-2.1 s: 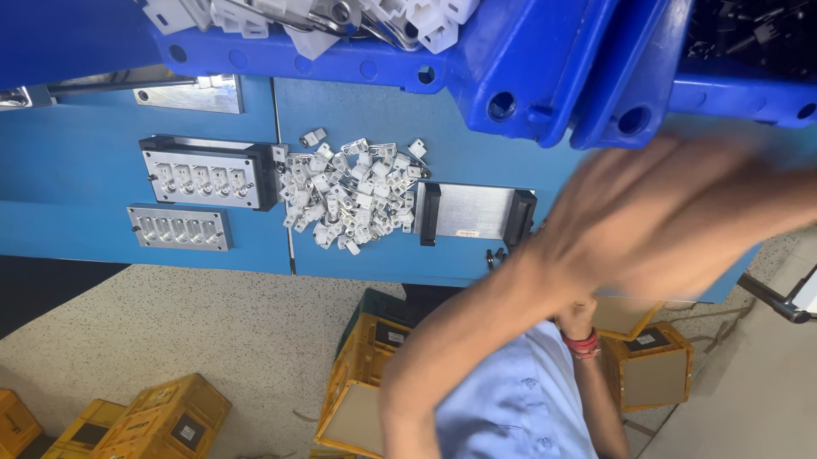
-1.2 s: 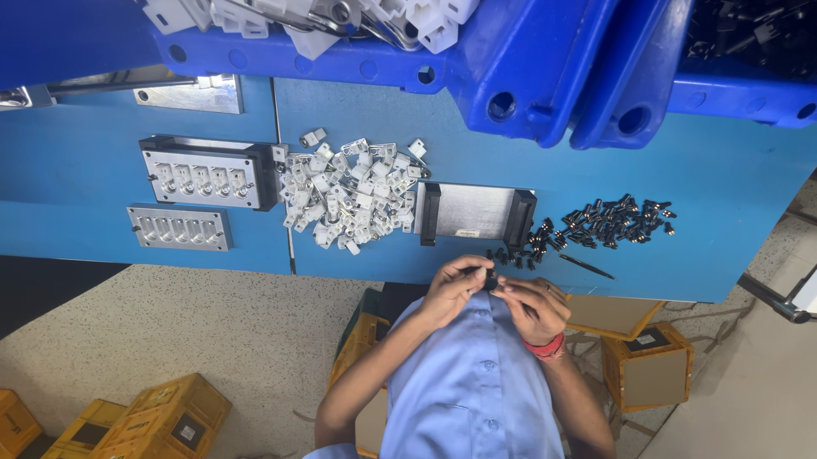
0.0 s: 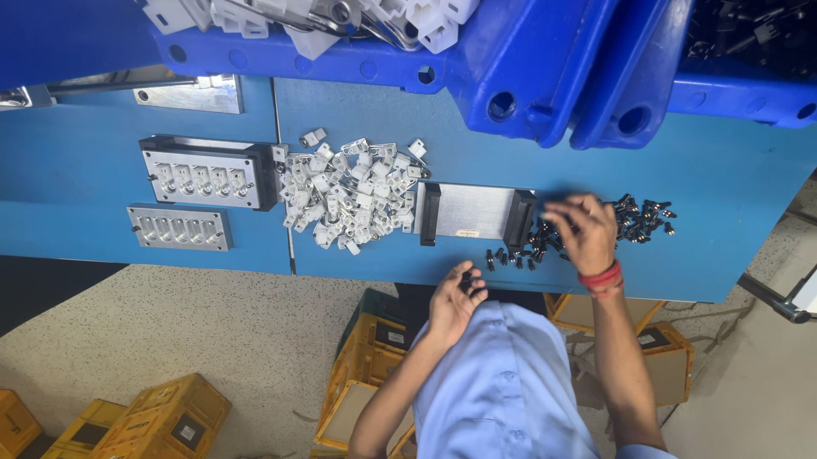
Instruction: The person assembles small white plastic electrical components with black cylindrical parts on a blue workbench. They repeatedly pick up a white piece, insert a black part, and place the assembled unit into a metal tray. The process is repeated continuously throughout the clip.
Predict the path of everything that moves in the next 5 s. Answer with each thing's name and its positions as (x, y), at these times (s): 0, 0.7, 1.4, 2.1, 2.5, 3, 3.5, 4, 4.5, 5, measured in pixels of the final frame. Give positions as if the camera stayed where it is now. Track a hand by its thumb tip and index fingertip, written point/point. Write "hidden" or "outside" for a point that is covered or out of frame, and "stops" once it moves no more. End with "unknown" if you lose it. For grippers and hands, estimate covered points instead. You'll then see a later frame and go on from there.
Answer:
handful of small black cylindrical parts: (468, 283) (462, 287) (516, 297) (450, 283) hidden hidden hidden hidden hidden hidden
left hand: (460, 277)/(470, 267) (474, 286)/(484, 281) (534, 308)/(533, 279) (458, 282)/(467, 274) (451, 281)/(459, 264) (516, 302)/(512, 292) (521, 289)/(522, 271) (479, 291)/(488, 283) (477, 295)/(484, 285) (524, 309)/(525, 279)
right hand: (545, 216)/(548, 202) (516, 262)/(519, 254) (525, 316)/(530, 297) (553, 133)/(555, 125) (537, 212)/(538, 212) (518, 302)/(521, 291) (547, 255)/(562, 234) (568, 157)/(574, 147) (524, 264)/(525, 259) (528, 311)/(533, 301)

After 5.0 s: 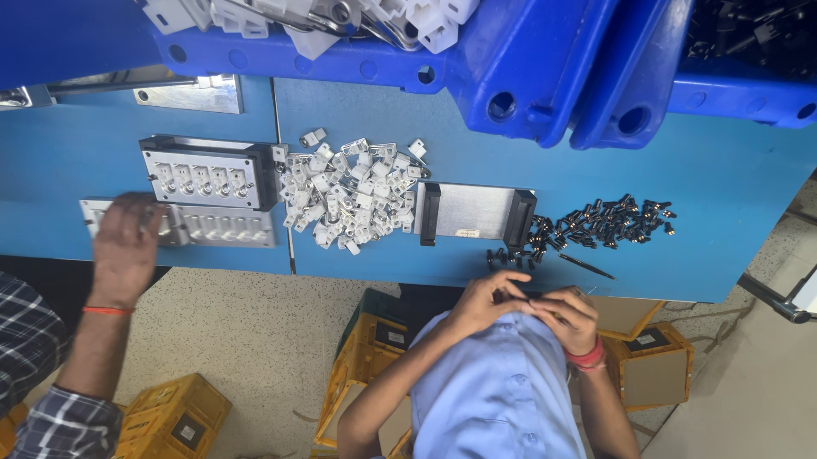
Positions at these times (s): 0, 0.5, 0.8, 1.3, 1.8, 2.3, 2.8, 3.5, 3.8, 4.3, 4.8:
metal tray with five slots: (226, 227) (226, 227) (226, 227) (226, 227) (226, 227) (242, 227) (263, 243) (479, 221) stops
white plastic component: (417, 149) (417, 149) (417, 149) (417, 149) (417, 149) (417, 149) (417, 149) (417, 149) (435, 181) (464, 236) (495, 293)
left hand: (526, 307)/(527, 277) (523, 306)/(522, 274) (476, 279)/(482, 264) (463, 299)/(470, 286) (479, 298)/(483, 290) (302, 259)/(248, 214) (307, 263)/(262, 211) (517, 258)/(503, 189) (449, 156)/(414, 140) (481, 304)/(490, 282) (499, 299)/(508, 280)
right hand: (530, 310)/(535, 299) (525, 304)/(528, 289) (549, 219)/(567, 201) (578, 135)/(587, 130) (489, 302)/(485, 295) (461, 291)/(462, 284) (476, 292)/(474, 286) (527, 301)/(526, 293) (518, 297)/(519, 289) (494, 302)/(504, 293) (576, 267)/(585, 259)

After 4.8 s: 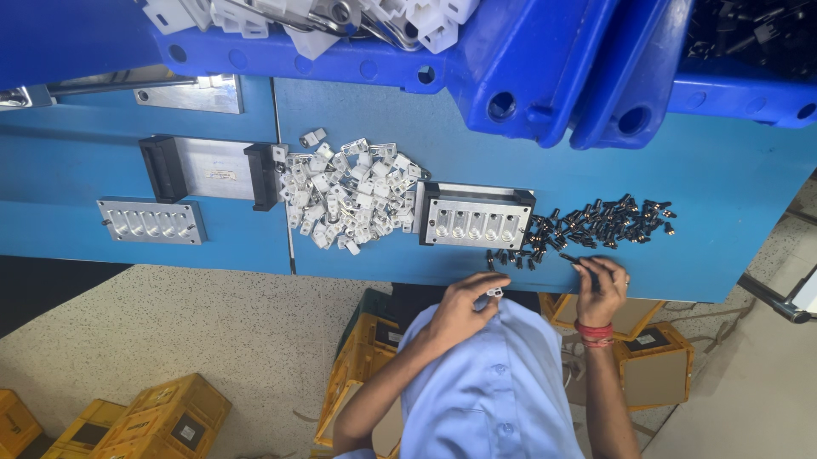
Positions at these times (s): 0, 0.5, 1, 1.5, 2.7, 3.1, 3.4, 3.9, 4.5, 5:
thin black hand tool: (582, 264) (515, 321) (497, 328) hidden (495, 287) hidden hidden hidden hidden hidden
white plastic component: (494, 293) (491, 294) (469, 290) (507, 271) (510, 227) stops
white plastic component: hidden hidden hidden hidden (388, 268) (419, 272) (437, 274) (464, 281) (467, 279) (492, 226)
left hand: (498, 299)/(507, 279) (495, 302)/(503, 283) (474, 301)/(484, 279) (490, 308)/(479, 265) (394, 283)/(402, 262) (427, 286)/(439, 267) (442, 282)/(450, 262) (467, 285)/(470, 264) (458, 309)/(461, 261) (401, 243)/(411, 219)
right hand: (575, 266)/(584, 259) (526, 346)/(525, 342) (491, 329)/(489, 319) (502, 282)/(511, 260) (481, 268)/(489, 268) (425, 283)/(441, 276) (462, 288)/(460, 277) (501, 321)/(491, 309) (464, 286)/(473, 264) (491, 246)/(507, 219)

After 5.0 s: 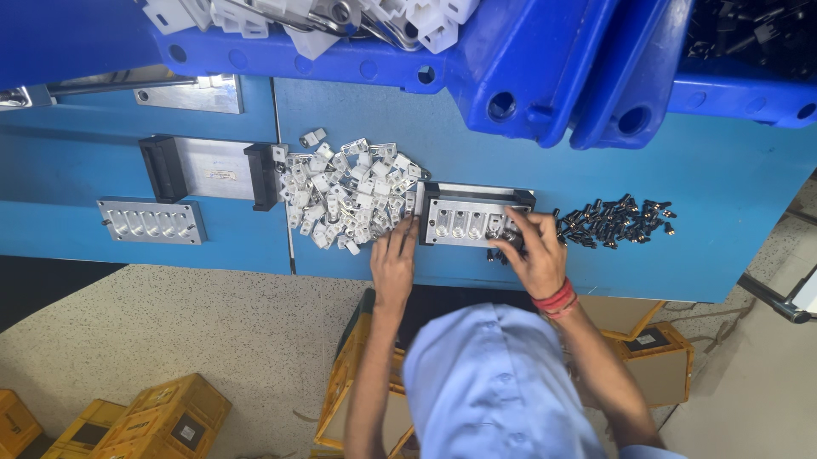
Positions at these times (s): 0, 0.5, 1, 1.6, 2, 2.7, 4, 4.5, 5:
thin black hand tool: hidden (524, 272) (508, 283) (486, 298) (468, 310) hidden hidden (452, 312) hidden
white plastic component: hidden (406, 277) (431, 272) (421, 278) (443, 285) (482, 253) (478, 225) stops
white plastic component: hidden hidden hidden hidden hidden hidden (454, 288) (430, 286) (456, 295)
left hand: (403, 242)/(413, 219) (409, 278)/(400, 271) (437, 280)/(430, 263) (423, 287)/(432, 269) (447, 291)/(454, 272) (418, 254)/(418, 232) (454, 297)/(461, 274) (433, 291)/(441, 273) (449, 319)/(451, 274)
right hand: (494, 245)/(509, 218) (494, 270)/(488, 259) (485, 274)/(481, 270) (447, 286)/(444, 278) (470, 334)/(465, 322) (470, 263)/(485, 241) (461, 296)/(466, 286) (456, 337)/(451, 324) (454, 307)/(461, 286)

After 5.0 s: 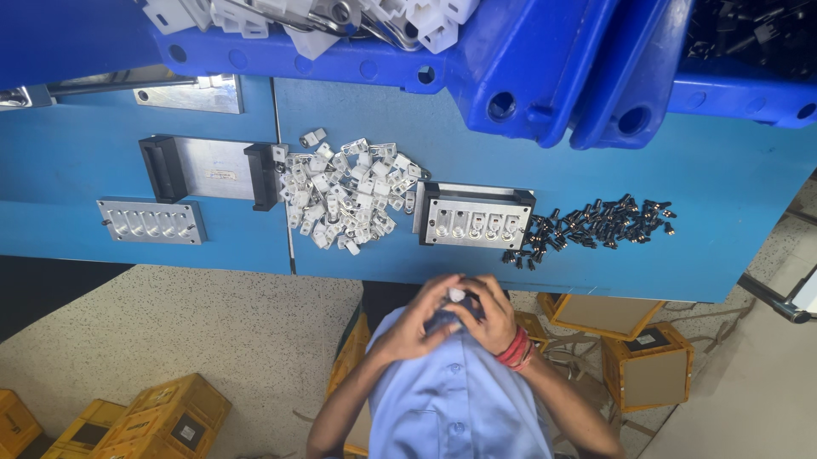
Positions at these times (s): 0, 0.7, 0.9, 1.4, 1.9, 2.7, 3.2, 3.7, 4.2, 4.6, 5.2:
metal tray with five slots: (477, 222) (477, 222) (477, 222) (477, 222) (477, 222) (477, 222) (477, 222) (477, 222) (478, 222) (337, 226) (194, 177)
thin black hand tool: hidden hidden hidden hidden hidden (469, 325) (475, 326) (500, 325) (523, 323) (523, 331) (419, 311)
white plastic component: (511, 227) (511, 227) (511, 227) (511, 227) (511, 227) (511, 227) (511, 227) (511, 227) (511, 227) (408, 209) (232, 179)
white plastic component: (494, 226) (494, 226) (494, 226) (494, 226) (494, 226) (494, 226) (494, 226) (494, 226) (494, 226) (392, 208) (213, 177)
white plastic component: (477, 224) (477, 224) (477, 224) (477, 224) (477, 224) (477, 224) (477, 224) (477, 224) (477, 224) (378, 208) (194, 177)
white plastic component: (456, 295) (462, 223) (461, 223) (461, 223) (461, 223) (461, 223) (461, 223) (461, 223) (461, 223) (363, 207) (175, 176)
white plastic component: hidden hidden (399, 272) (444, 290) (441, 290) (447, 289) (446, 284) (445, 220) (445, 220) (356, 206) (156, 175)
left hand: (449, 318)/(451, 273) (390, 247)/(386, 239) (389, 265)/(393, 262) (447, 294)/(451, 280) (444, 296)/(450, 278) (442, 298)/(459, 281) (444, 295)/(459, 276) (448, 234)/(445, 210) (471, 241)/(471, 240) (332, 249)/(322, 217) (208, 219)/(207, 199)
right hand: (454, 306)/(460, 286) (462, 241)/(475, 217) (502, 258)/(508, 247) (491, 283)/(489, 275) (464, 295)/(462, 286) (463, 339)/(461, 326) (464, 323)/(462, 313) (478, 323)/(487, 318) (510, 329)/(519, 323) (510, 327)/(516, 324) (409, 317)/(411, 312)

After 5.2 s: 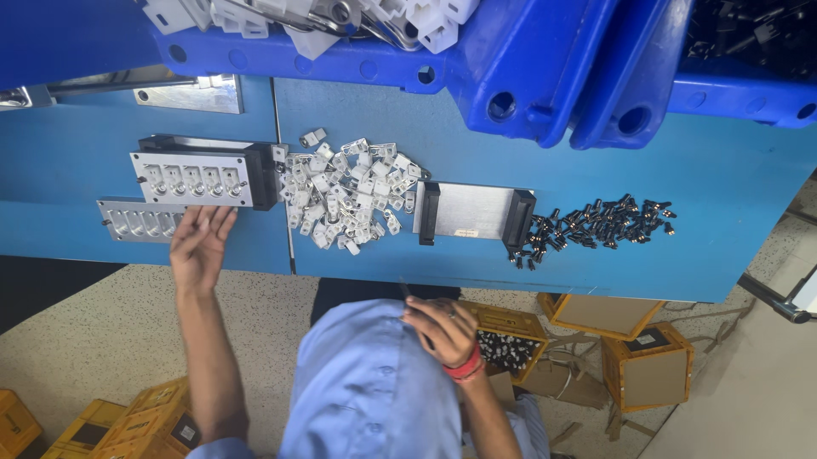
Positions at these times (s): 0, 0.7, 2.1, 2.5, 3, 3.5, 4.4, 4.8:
metal tray with five slots: (151, 222) (151, 222) (436, 260) (477, 223) stops
thin black hand tool: (417, 312) (378, 308) hidden (553, 304) (525, 273) (485, 291) (486, 293) (463, 313)
white plastic component: hidden hidden hidden hidden hidden hidden (450, 289) (434, 284)
left hand: (207, 220)/(206, 200) (145, 216)/(145, 208) (456, 297)/(455, 235) (504, 257)/(495, 190) (397, 173)/(389, 151) (347, 156)/(336, 136) (446, 305)/(456, 277) (437, 292)/(447, 270)
right hand: (408, 318)/(410, 313) (368, 307)/(372, 302) (499, 308)/(494, 295) (542, 290)/(543, 280) (506, 263)/(519, 259) (471, 279)/(479, 277) (456, 294)/(466, 283) (468, 333)/(466, 324)

